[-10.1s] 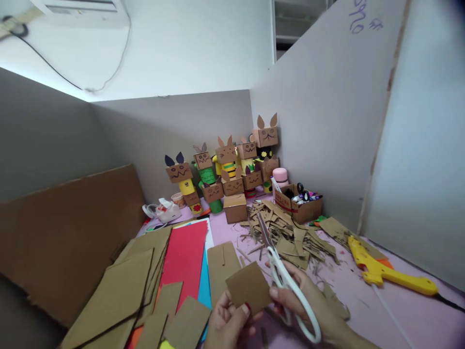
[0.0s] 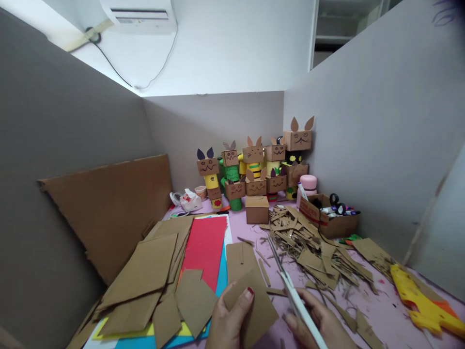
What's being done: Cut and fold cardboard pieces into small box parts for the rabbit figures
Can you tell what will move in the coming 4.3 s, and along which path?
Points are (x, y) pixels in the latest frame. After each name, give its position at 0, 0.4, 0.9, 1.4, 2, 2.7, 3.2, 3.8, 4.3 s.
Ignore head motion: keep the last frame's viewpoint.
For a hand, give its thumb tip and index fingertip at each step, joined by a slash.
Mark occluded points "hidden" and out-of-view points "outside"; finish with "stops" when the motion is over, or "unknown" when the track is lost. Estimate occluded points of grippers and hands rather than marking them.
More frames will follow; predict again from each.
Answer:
white-handled scissors: (292, 294) (293, 281) stops
brown cardboard square: (254, 307) (216, 276) (245, 287) (277, 312) outside (272, 332) (279, 331) outside outside
brown cardboard square: hidden hidden hidden hidden (248, 280) (259, 296) (272, 312) hidden hidden
left hand: (251, 288)/(248, 282) (223, 270)/(218, 262) (243, 281)/(238, 270) (275, 314)/(275, 306) (241, 294)/(240, 269) (249, 284)/(248, 273) (267, 303)/(267, 293) outside outside
right hand: (284, 310)/(282, 291) (307, 300)/(298, 274) (294, 299)/(286, 292) (296, 296)/(304, 319) (281, 329)/outside (286, 300)/(292, 326) (292, 299)/(300, 319) outside outside

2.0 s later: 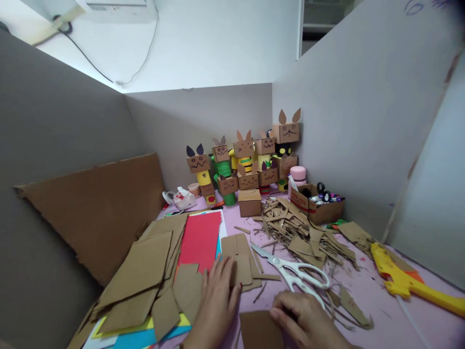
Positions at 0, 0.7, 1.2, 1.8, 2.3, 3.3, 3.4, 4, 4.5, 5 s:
brown cardboard square: (261, 331) (263, 314) (270, 312) outside outside outside outside outside outside outside
brown cardboard square: (242, 270) (252, 283) (263, 297) hidden hidden hidden hidden hidden hidden hidden
brown cardboard square: (189, 290) (189, 290) (189, 290) (189, 290) (189, 290) (189, 290) (189, 290) (200, 334) hidden hidden
left hand: (236, 283)/(234, 260) (242, 273)/(241, 263) (258, 289)/(259, 280) outside outside outside outside/(216, 322) outside/(198, 325) outside outside
right hand: (272, 310)/(276, 329) (275, 284)/(281, 307) (281, 283)/(289, 300) outside outside outside outside outside outside outside

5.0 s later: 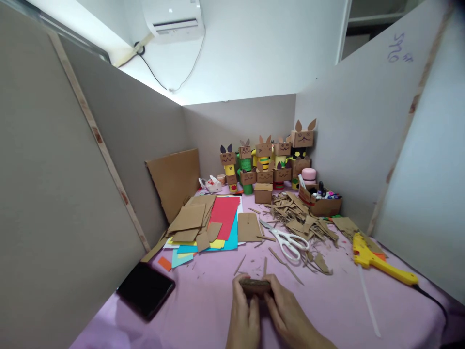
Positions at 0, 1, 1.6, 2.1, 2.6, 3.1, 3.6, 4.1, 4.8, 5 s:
brown cardboard square: (256, 288) (256, 287) (255, 289) (254, 291) (252, 289) (246, 284) (254, 282) stops
left hand: (254, 292)/(249, 277) (249, 286)/(250, 278) (251, 294)/(253, 285) (250, 290)/(254, 287) (245, 287)/(250, 286) (234, 278)/(237, 272) (243, 278)/(248, 278) (253, 277)/(247, 266) (257, 285)/(255, 276) (255, 287)/(252, 276)
right hand: (266, 291)/(258, 285) (261, 290)/(255, 286) (270, 296)/(260, 291) (268, 298)/(257, 293) (267, 295)/(261, 283) (269, 294)/(260, 285) (270, 289)/(268, 294) (267, 279)/(261, 278) (270, 286)/(264, 273) (271, 289)/(262, 280)

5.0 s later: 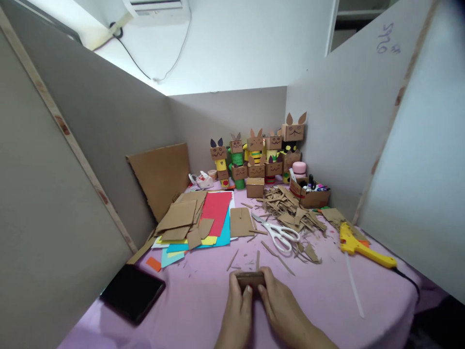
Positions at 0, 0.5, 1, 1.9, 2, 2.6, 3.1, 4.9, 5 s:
brown cardboard square: (251, 281) (251, 283) (253, 285) (257, 294) (257, 296) (255, 289) (255, 296) hidden hidden
left hand: (249, 286)/(245, 274) (251, 284)/(243, 273) (251, 286)/(246, 276) (243, 294)/(248, 286) (244, 296)/(250, 289) (243, 296)/(246, 285) (246, 301)/(247, 289) unknown
right hand: (264, 287)/(255, 278) (266, 299)/(260, 276) (271, 286)/(260, 288) (269, 294)/(263, 286) (269, 296)/(263, 291) (272, 294)/(261, 293) (266, 296)/(259, 288) unknown

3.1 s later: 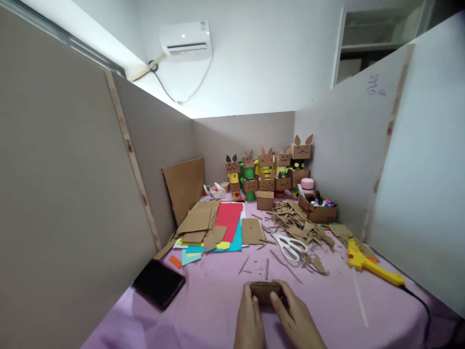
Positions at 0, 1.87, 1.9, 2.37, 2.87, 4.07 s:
brown cardboard square: (265, 292) hidden hidden (304, 326) (284, 306) (267, 299)

